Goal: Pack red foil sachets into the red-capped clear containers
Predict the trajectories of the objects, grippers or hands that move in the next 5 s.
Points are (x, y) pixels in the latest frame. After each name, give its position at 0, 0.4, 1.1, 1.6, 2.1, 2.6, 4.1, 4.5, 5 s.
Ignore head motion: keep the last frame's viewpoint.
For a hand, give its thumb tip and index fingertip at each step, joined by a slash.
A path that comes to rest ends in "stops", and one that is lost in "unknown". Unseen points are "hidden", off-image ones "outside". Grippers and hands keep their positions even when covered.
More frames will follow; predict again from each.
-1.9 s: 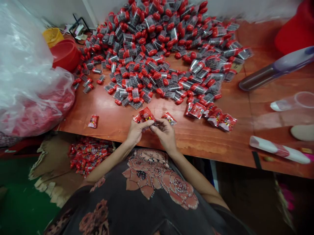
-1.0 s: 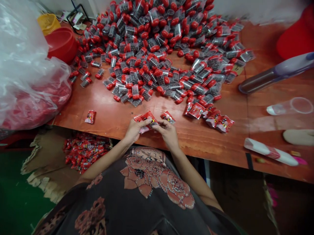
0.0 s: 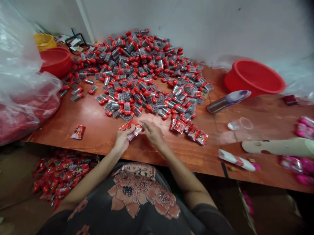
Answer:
stack of red foil sachets: (130, 129) (125, 128) (129, 129) (128, 128) (128, 132) (128, 131) (132, 136) (134, 136) (135, 133)
red-capped clear container: hidden (152, 115) (144, 132) (144, 133) (145, 136) (144, 137) hidden hidden hidden
red foil sachet: hidden hidden hidden (133, 126) (138, 125) (135, 128) (143, 135) (147, 136) (148, 138)
left hand: (136, 126)/(132, 124) (131, 125)/(129, 125) (134, 124)/(132, 124) (141, 130)/(136, 125) (142, 132)/(138, 127) (143, 132)/(138, 130) (140, 134)/(138, 133) (141, 135)/(139, 133) (142, 131)/(139, 129)
right hand: (144, 124)/(140, 120) (153, 117)/(150, 114) (145, 137)/(145, 127) (145, 138)/(144, 130) (144, 140)/(145, 128) (143, 142)/(143, 132) (147, 141)/(149, 137) (145, 141)/(146, 134) (152, 125)/(148, 122)

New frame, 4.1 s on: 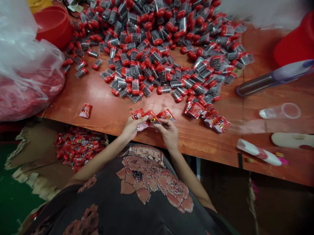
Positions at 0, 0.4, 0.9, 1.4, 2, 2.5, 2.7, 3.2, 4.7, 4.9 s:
red foil sachet: (151, 117) (155, 119) (159, 118) stops
red-capped clear container: hidden hidden hidden (175, 99) (159, 115) (161, 116) (159, 116) (159, 116) (155, 119) (155, 120)
red foil sachet: hidden hidden hidden hidden hidden hidden hidden (145, 113) (151, 107) (150, 107)
left hand: (149, 116)/(146, 115) (149, 117)/(147, 115) (150, 112)/(147, 111) (144, 108)/(141, 108) (147, 107)/(144, 107) (148, 108)/(145, 108) (148, 107)/(145, 108) (149, 108)/(146, 108) (147, 115)/(143, 109) (145, 111)/(143, 111)
right hand: (156, 124)/(158, 120) (154, 124)/(155, 116) (163, 107)/(158, 103) (176, 100)/(173, 99) (160, 113)/(165, 110) (162, 113)/(166, 110) (161, 114)/(165, 111) (163, 113)/(167, 111) (155, 121)/(157, 118) (154, 122)/(157, 118)

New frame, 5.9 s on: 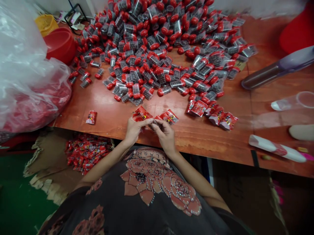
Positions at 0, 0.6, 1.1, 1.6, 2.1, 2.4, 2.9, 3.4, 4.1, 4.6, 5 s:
left hand: (152, 119)/(149, 118) (152, 118)/(148, 116) (152, 120)/(148, 119) (154, 121)/(149, 121) (150, 117)/(147, 116) (149, 116)/(146, 116) (148, 116)/(145, 116) (144, 114)/(143, 117) (153, 122)/(148, 115) (153, 122)/(150, 119) (157, 124)/(152, 121)
right hand: (153, 125)/(153, 120) (153, 124)/(154, 121) (152, 125)/(151, 122) (152, 126)/(155, 119) (154, 125)/(153, 118) (153, 126)/(151, 120) (154, 126)/(152, 116) (154, 129)/(151, 119) (157, 127)/(160, 120) (156, 127)/(156, 119) (153, 131)/(155, 125)

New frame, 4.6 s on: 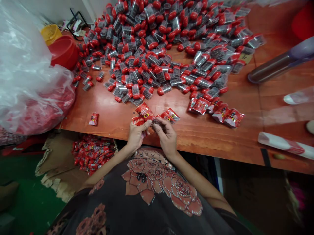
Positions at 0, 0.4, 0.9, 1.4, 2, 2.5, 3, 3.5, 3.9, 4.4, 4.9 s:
stack of red foil sachets: (138, 121) (140, 121) (136, 118) (134, 119) (132, 119) (132, 122) (131, 124) (139, 126) (139, 122) (139, 121) (130, 116)
red-capped clear container: (155, 122) (153, 125) (156, 123) (156, 125) (154, 128) (152, 128) (152, 127) (158, 123) (155, 123) (154, 126) (153, 127)
red foil sachet: (145, 112) (144, 114) (147, 113) (146, 118) (146, 124) (145, 125) (145, 124) (145, 119) (145, 111) (145, 112) (144, 117)
left hand: (152, 121)/(148, 118) (155, 123)/(151, 121) (148, 116)/(145, 118) (142, 114)/(140, 117) (143, 116)/(140, 117) (142, 118)/(138, 120) (141, 119)/(137, 120) (151, 127)/(145, 124) (153, 121)/(149, 122) (153, 122)/(150, 123) (141, 112)/(138, 114)
right hand: (155, 126)/(155, 119) (152, 131)/(154, 124) (155, 125)/(156, 120) (156, 127)/(154, 118) (156, 131)/(152, 121) (156, 132)/(150, 124) (157, 133)/(153, 124) (161, 127)/(160, 117) (154, 130)/(155, 119) (153, 130)/(153, 121) (153, 132)/(151, 120)

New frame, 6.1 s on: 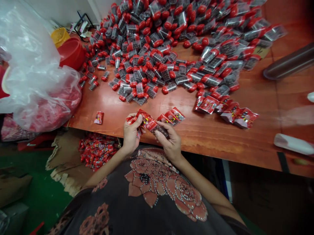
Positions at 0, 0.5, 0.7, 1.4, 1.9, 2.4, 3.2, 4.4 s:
stack of red foil sachets: (132, 121) (138, 125) (137, 125) (136, 127) (141, 127) (138, 128) (120, 128) (119, 124)
red-capped clear container: (159, 130) (158, 128) (158, 129) (160, 125) (156, 123) (156, 124) (130, 119) (125, 116)
red foil sachet: (146, 119) (144, 116) (144, 117) (139, 117) (142, 115) (141, 118) (118, 121) (117, 114)
left hand: (142, 115)/(139, 117) (150, 122)/(149, 121) (149, 120)/(149, 120) (139, 114)/(141, 116) (147, 115)/(146, 116) (146, 117)/(145, 118) (119, 118)/(121, 118) (116, 113)/(119, 109)
right hand: (157, 133)/(156, 122) (155, 133)/(159, 121) (155, 133)/(155, 123) (162, 128)/(161, 116) (156, 126)/(156, 117) (156, 127)/(155, 118) (131, 119)/(129, 115) (125, 110)/(122, 109)

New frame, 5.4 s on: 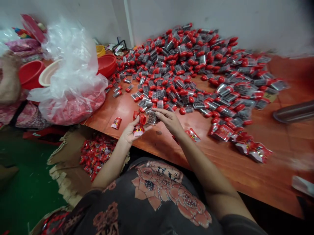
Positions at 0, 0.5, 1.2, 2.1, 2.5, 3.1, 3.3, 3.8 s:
stack of red foil sachets: (138, 129) (135, 130) (127, 133) (133, 128) (134, 124) (138, 125) (141, 128) (144, 129)
red-capped clear container: (150, 119) (143, 122) (134, 125) (144, 120) (151, 122) (155, 124) (157, 125) (159, 129)
red foil sachet: (139, 117) (134, 120) (126, 124) (132, 117) (139, 117) (143, 117) (147, 118) (150, 123)
left hand: (139, 116)/(142, 115) (137, 120)/(137, 119) (128, 123)/(129, 122) (137, 116)/(137, 118) (145, 118)/(142, 119) (148, 119)/(147, 120) (148, 119)/(148, 120) (152, 121)/(152, 124)
right hand: (155, 113)/(151, 110) (147, 118)/(146, 117) (137, 115)/(138, 115) (144, 125)/(144, 118) (151, 125)/(149, 120) (153, 127)/(151, 122) (153, 128)/(153, 119) (159, 132)/(157, 123)

